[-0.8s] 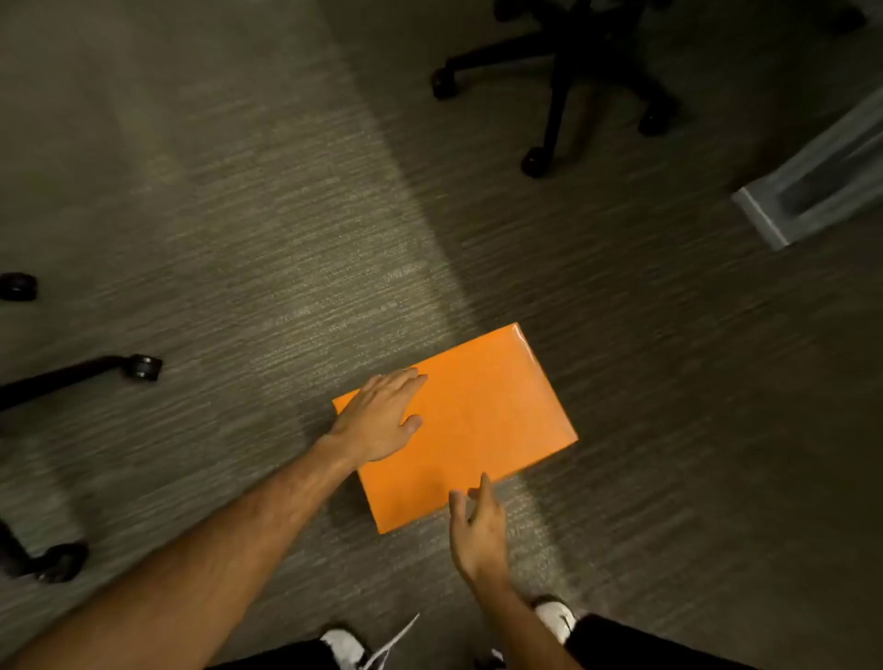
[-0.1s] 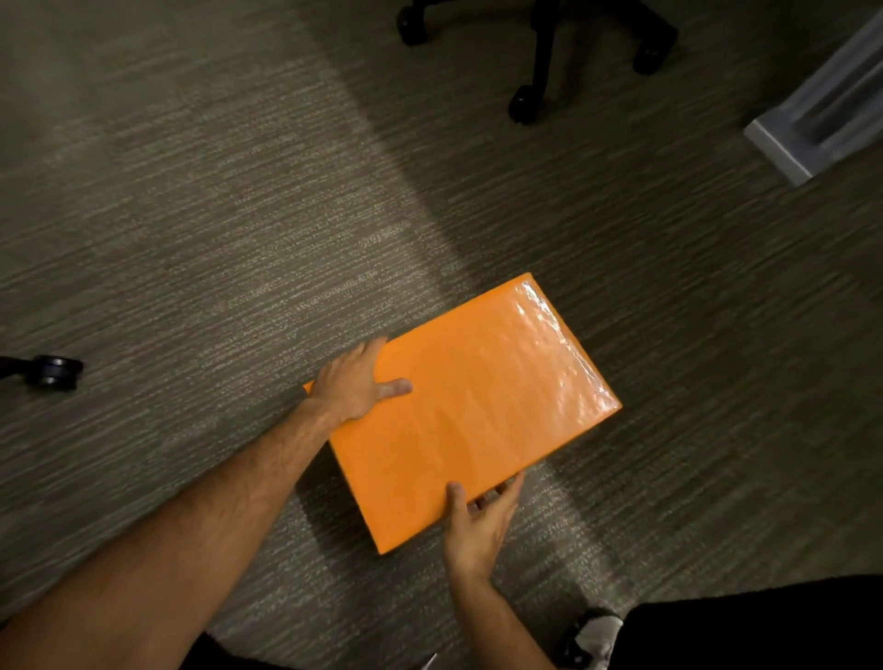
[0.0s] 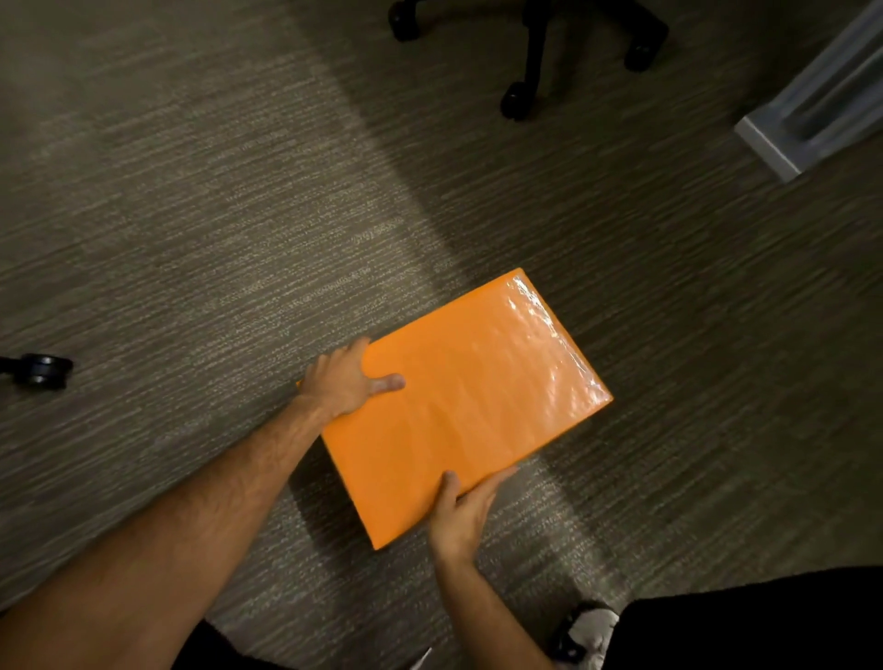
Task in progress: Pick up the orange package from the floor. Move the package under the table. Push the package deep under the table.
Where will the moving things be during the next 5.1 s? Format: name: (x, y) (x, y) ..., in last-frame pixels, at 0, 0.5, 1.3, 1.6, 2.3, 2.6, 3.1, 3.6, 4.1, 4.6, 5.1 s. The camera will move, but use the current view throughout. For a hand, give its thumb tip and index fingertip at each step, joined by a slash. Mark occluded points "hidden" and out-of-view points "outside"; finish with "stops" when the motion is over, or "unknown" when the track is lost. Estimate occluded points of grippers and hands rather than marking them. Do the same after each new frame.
orange package: (455, 405) (445, 368) (479, 277) hidden hidden outside outside (815, 266) (835, 256) (863, 233) outside
left hand: (406, 380)/(365, 345) (394, 382)/(356, 381) (395, 323)/(358, 322) unknown
right hand: (450, 470)/(514, 465) (495, 402)/(526, 381) (546, 366)/(574, 327) unknown

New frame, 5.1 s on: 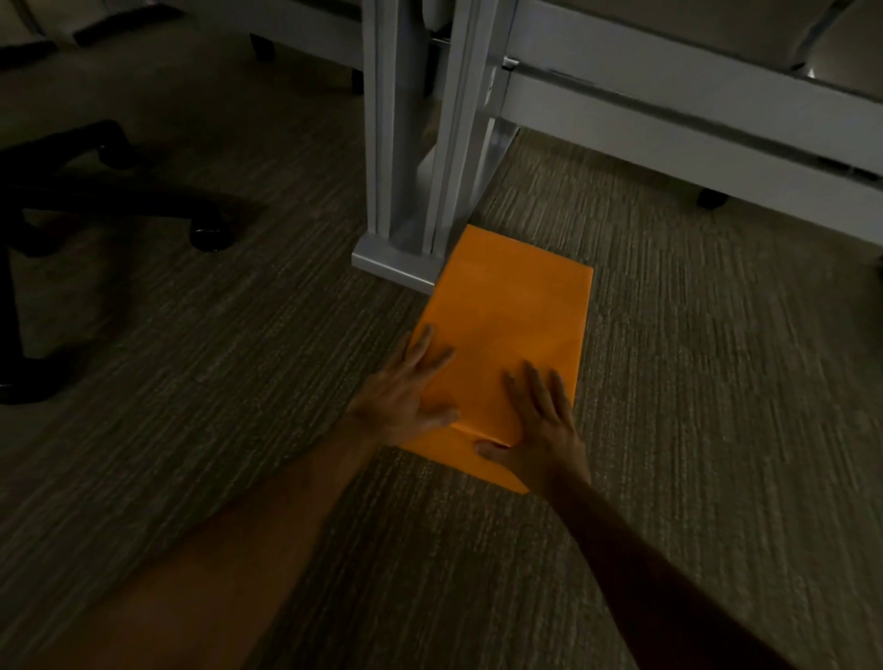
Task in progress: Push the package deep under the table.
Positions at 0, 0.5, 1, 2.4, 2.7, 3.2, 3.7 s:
orange package: (499, 351) (503, 341) (508, 335) (512, 328) (502, 319) (495, 304) (495, 303)
left hand: (460, 412)/(453, 344) (466, 396)/(452, 335) (477, 379)/(429, 309) (446, 344)/(416, 327) (439, 339)/(414, 324) (433, 316)/(411, 304) (433, 318)/(404, 299)
right hand: (477, 449)/(515, 372) (484, 430)/(519, 357) (516, 382)/(532, 342) (560, 374)/(575, 372) (552, 366)/(567, 362) (536, 345)/(554, 341) (511, 347)/(535, 318)

